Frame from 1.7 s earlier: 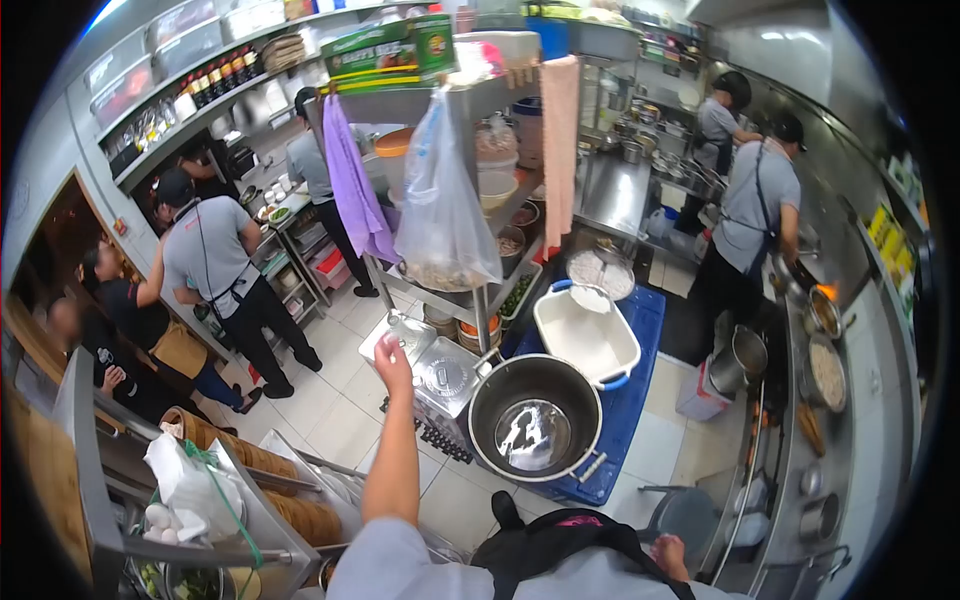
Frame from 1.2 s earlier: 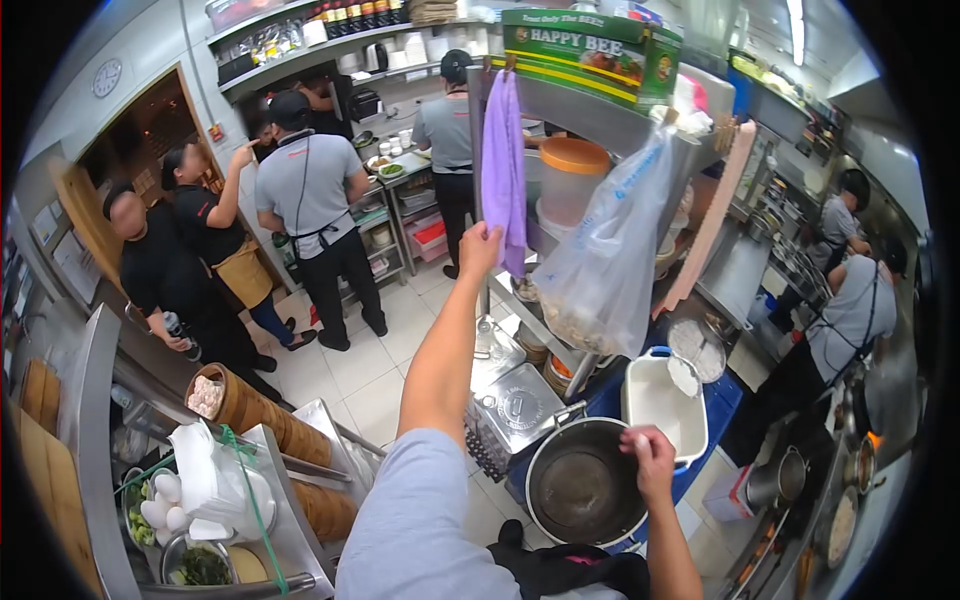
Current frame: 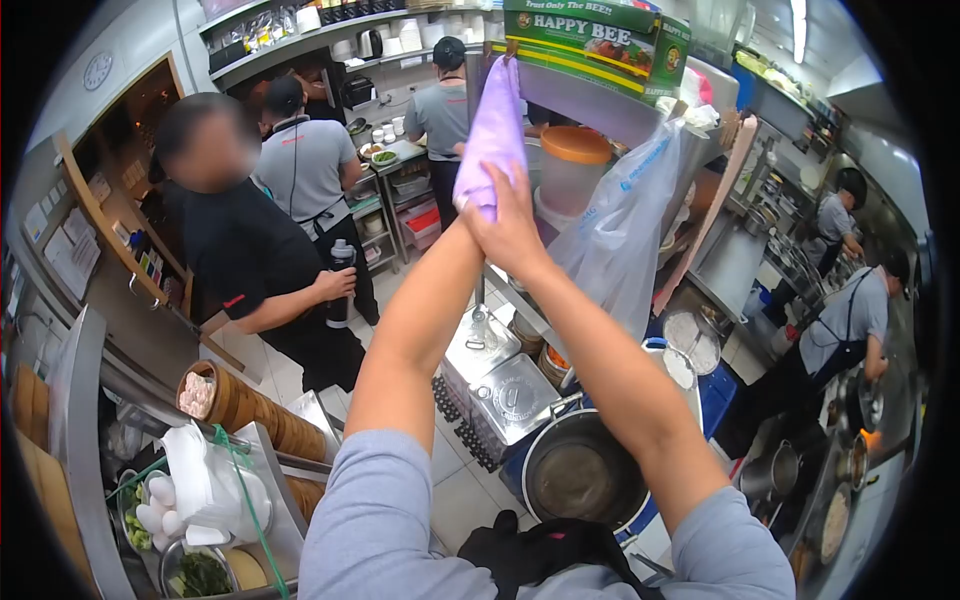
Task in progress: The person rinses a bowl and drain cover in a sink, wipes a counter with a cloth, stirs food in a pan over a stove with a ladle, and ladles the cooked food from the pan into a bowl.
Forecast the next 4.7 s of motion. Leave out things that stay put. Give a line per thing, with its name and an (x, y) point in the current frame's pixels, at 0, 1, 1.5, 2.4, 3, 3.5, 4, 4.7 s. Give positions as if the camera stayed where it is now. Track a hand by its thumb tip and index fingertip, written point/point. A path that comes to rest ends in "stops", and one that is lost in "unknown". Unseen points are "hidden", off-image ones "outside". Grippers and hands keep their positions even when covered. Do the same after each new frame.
purple cloth: (494, 138) (510, 144) (494, 166) stops
left hand: (478, 156)/(497, 137) (508, 172)/(525, 157) (475, 463)/(476, 461) outside outside outside outside unknown
right hand: (470, 205)/(488, 163) (514, 164)/(538, 162) (591, 479)/(575, 458) outside outside outside outside outside

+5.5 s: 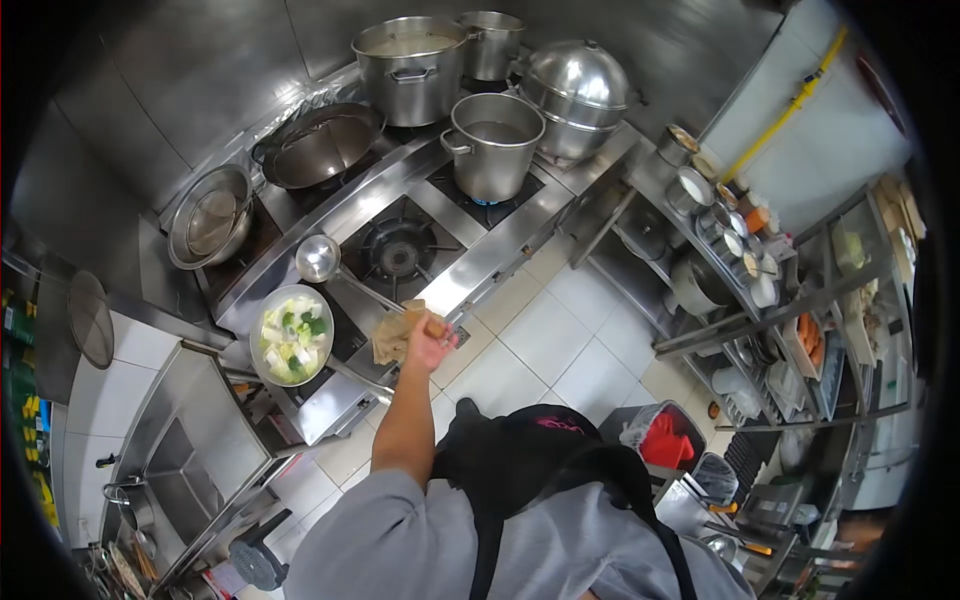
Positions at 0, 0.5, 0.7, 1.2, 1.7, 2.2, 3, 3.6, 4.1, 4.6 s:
steel ladle with wooden handle: (367, 291) (350, 291) (322, 347) (329, 386) (330, 398) (310, 386) (316, 386) (313, 399) (327, 405) (301, 395)
left hand: (424, 313)/(431, 320) (369, 338)/(390, 333) (384, 403)/(382, 390) (364, 420)/(369, 417) (355, 428)/(339, 426) (335, 412)/(327, 413) (326, 412)/(332, 413) (325, 424)/(330, 423) (353, 436)/(349, 433) (327, 418)/(324, 415)
right hand: (607, 458)/(606, 461) (560, 339)/(559, 341) (533, 306)/(531, 308) (515, 327)/(514, 330) (585, 359)/(583, 361) (585, 368)/(583, 369) (573, 360)/(570, 360) (584, 371)/(582, 368) (572, 350)/(570, 350) (577, 357)/(575, 356)

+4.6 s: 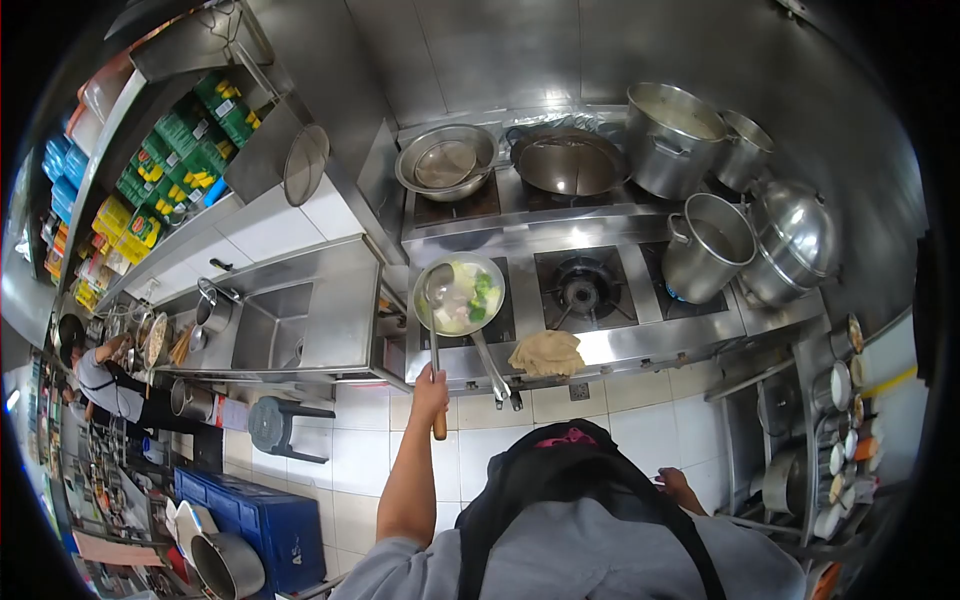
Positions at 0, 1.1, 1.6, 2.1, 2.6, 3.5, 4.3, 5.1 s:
steel ladle with wooden handle: (434, 342) (421, 341) (445, 348) (452, 344) (441, 341) (461, 348) (465, 334) (445, 360)
left hand: (445, 371)/(443, 367) (422, 387)/(413, 363) (450, 362)/(450, 367) (460, 373)/(453, 361) (451, 373)/(438, 354) (460, 385)/(453, 370) (457, 353)/(454, 359) (453, 395)/(440, 378)
right hand: (658, 471)/(657, 469) (654, 487)/(654, 483) (653, 475)/(652, 473) (651, 478)/(650, 477) (646, 481)/(646, 479) (644, 483)/(644, 484) (646, 480)/(645, 480) (644, 466)/(643, 466)

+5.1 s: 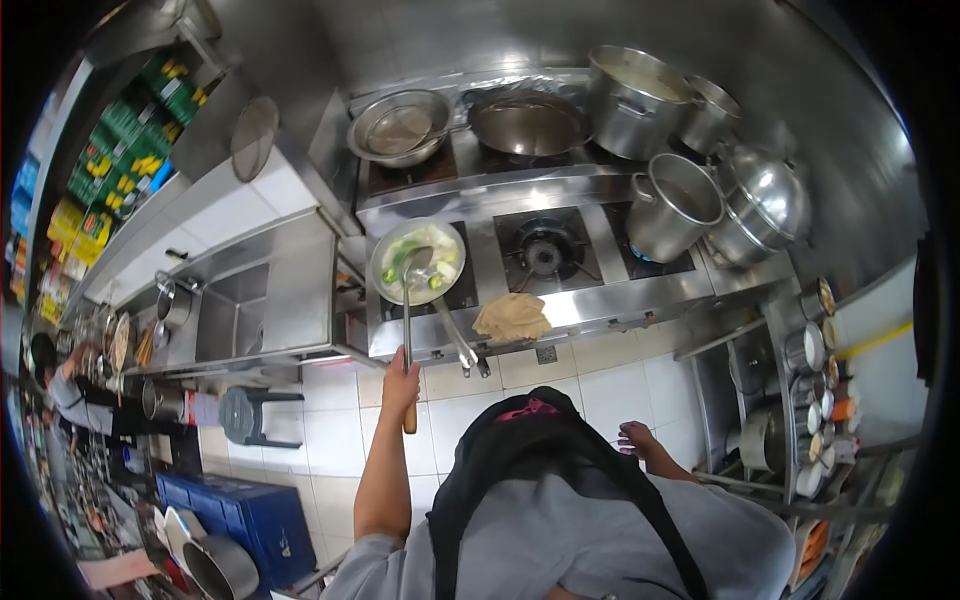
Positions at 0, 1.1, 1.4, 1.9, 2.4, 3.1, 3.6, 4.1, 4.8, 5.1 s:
steel ladle with wooden handle: (406, 330) (493, 256) (506, 266) (496, 281) stops
left hand: (418, 366)/(404, 349) (508, 284)/(512, 294) (526, 320)/(521, 317) (534, 517)/(526, 516) (613, 543)/(604, 536) outside stops
right hand: (620, 427)/(619, 427) (597, 370)/(595, 372) (546, 322)/(531, 341) (568, 383)/(571, 385) (540, 462)/(540, 458) (529, 497)/(528, 495) outside outside outside outside

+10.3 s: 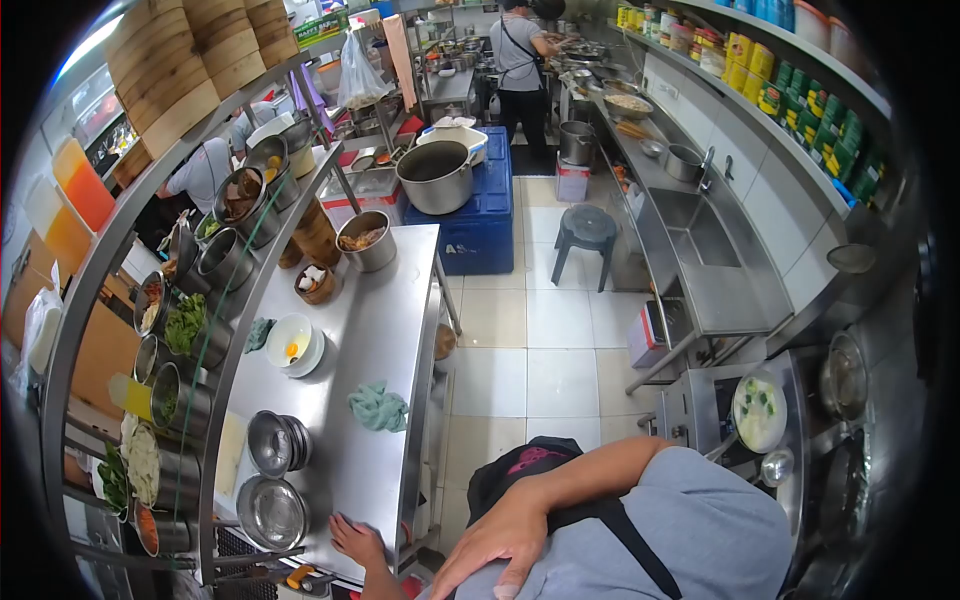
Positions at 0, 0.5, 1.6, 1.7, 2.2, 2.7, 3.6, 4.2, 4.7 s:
right hand: (512, 599)/outside (499, 591)/(448, 590) outside outside (487, 597)/outside outside (482, 585)/(443, 595) (435, 584)/(433, 582) outside

